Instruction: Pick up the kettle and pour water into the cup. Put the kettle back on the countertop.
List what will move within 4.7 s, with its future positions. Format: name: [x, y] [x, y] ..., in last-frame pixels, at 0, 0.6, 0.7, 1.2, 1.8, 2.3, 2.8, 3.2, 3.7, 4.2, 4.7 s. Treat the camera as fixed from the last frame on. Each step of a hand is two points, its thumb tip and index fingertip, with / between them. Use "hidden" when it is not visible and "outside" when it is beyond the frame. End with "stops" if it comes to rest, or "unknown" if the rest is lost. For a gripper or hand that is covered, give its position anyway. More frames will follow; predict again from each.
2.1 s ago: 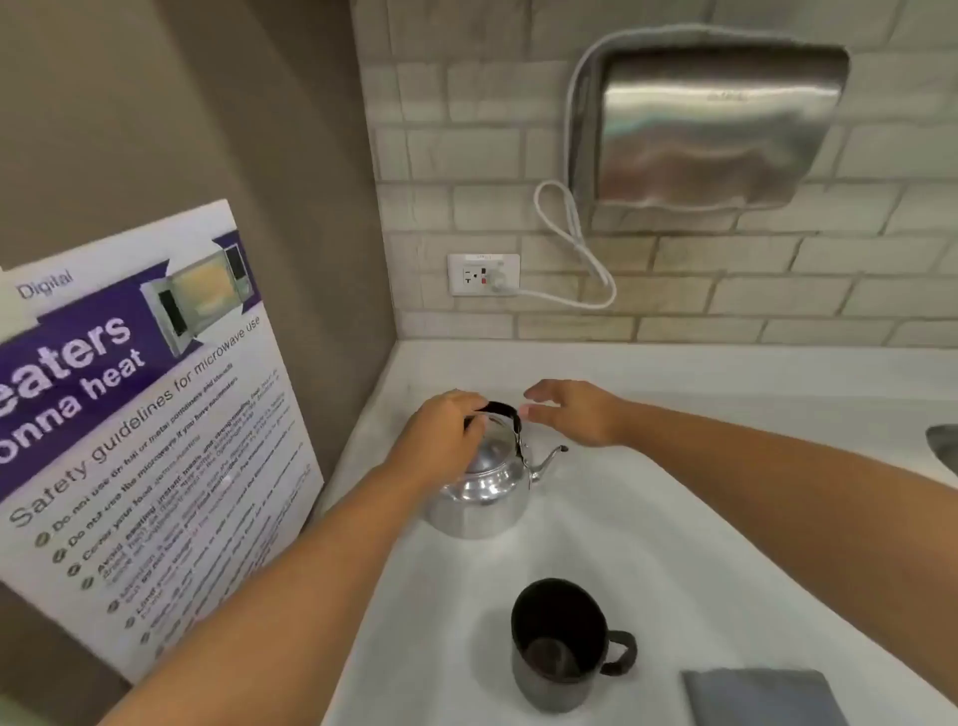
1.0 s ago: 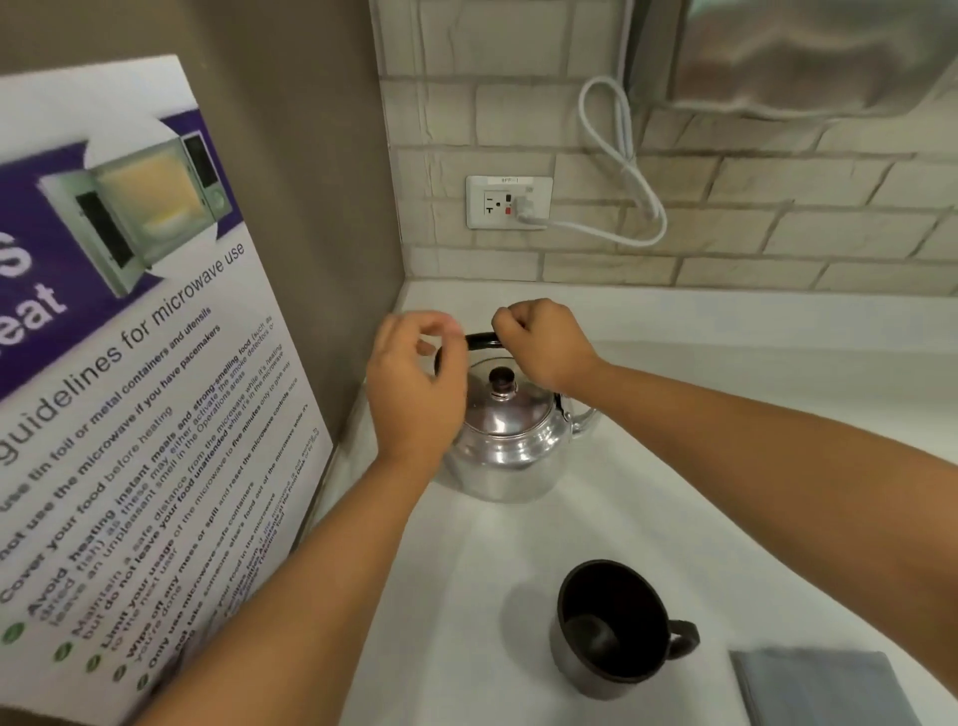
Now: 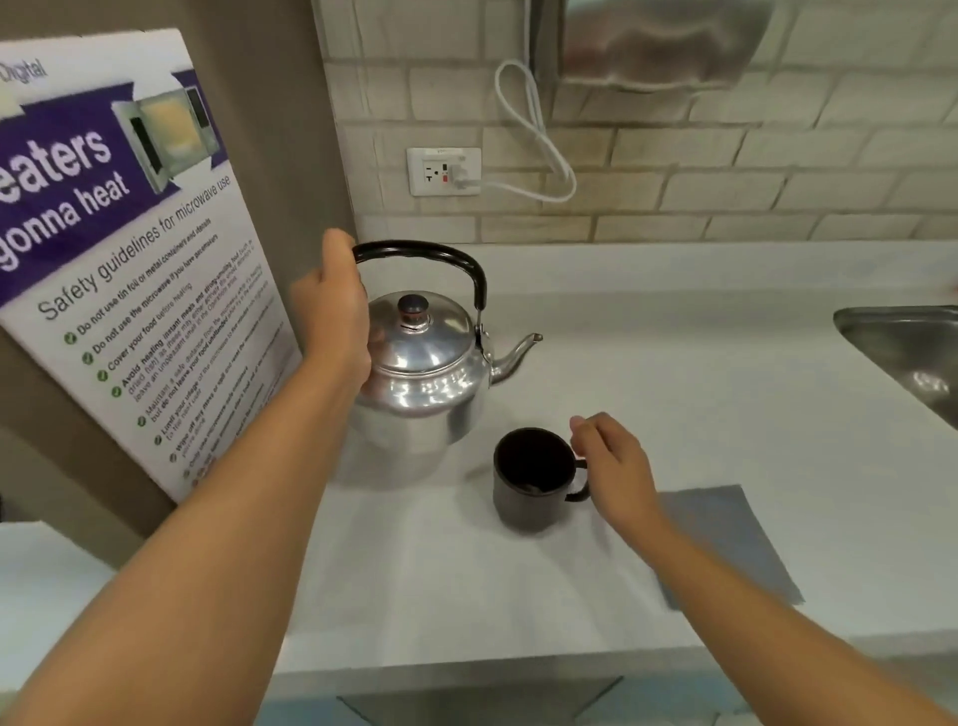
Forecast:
silver kettle with black handle: [418, 370] [418, 435] [419, 441] [440, 409] [438, 391] [437, 382] [441, 379] [443, 394] [450, 416] [445, 365] [450, 383]
dark brown mug: [533, 479] [572, 469] stops
left hand: [347, 241]/[345, 283] [361, 286]/[341, 330] [375, 288]/[350, 336] [442, 269]/[421, 323] [473, 239]/[431, 293] [490, 230]/[447, 272] [502, 222]/[452, 272] [470, 242]/[438, 301] [406, 281]/[385, 323] [382, 242]/[376, 275] [403, 289]/[403, 318]
right hand: [575, 421]/[578, 452] [610, 419]/[630, 460] [610, 420]/[630, 456] [608, 421]/[631, 453] [609, 421]/[631, 457] [609, 421]/[632, 458] [609, 423]/[629, 456] [610, 420]/[629, 457] [609, 419]/[624, 460] [582, 290]/[590, 324] [465, 282]/[472, 311]

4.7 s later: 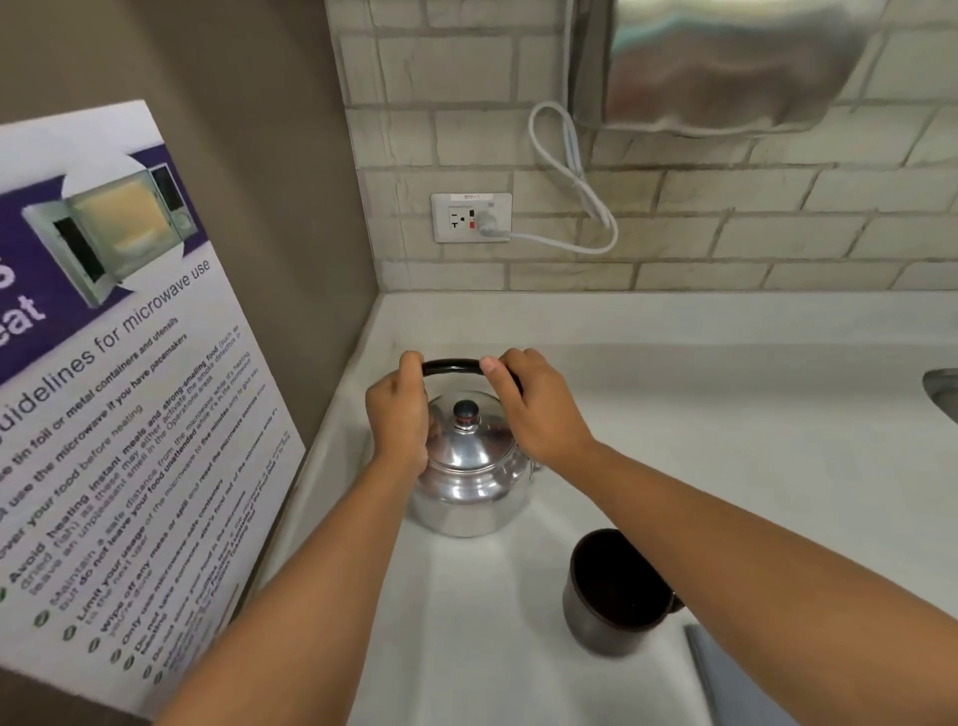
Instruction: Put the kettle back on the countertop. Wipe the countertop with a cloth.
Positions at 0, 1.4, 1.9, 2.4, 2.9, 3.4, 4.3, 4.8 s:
gray cloth: [733, 689] [733, 689] [733, 689] [724, 523] [630, 483] outside [466, 615] [484, 615]
left hand: [418, 361]/[416, 399] [411, 347]/[387, 382] [520, 596]/[495, 569] [537, 634]/[501, 571] [539, 636]/[503, 572] [515, 633]/[495, 575] [523, 623]/[492, 562] [544, 639]/[522, 572]
right hand: [489, 359]/[496, 391] [501, 349]/[519, 367] [744, 552]/[732, 545] [687, 522]/[687, 476] [606, 506]/[585, 462] outside/[694, 704] outside/[670, 689] [689, 712]/[698, 633]

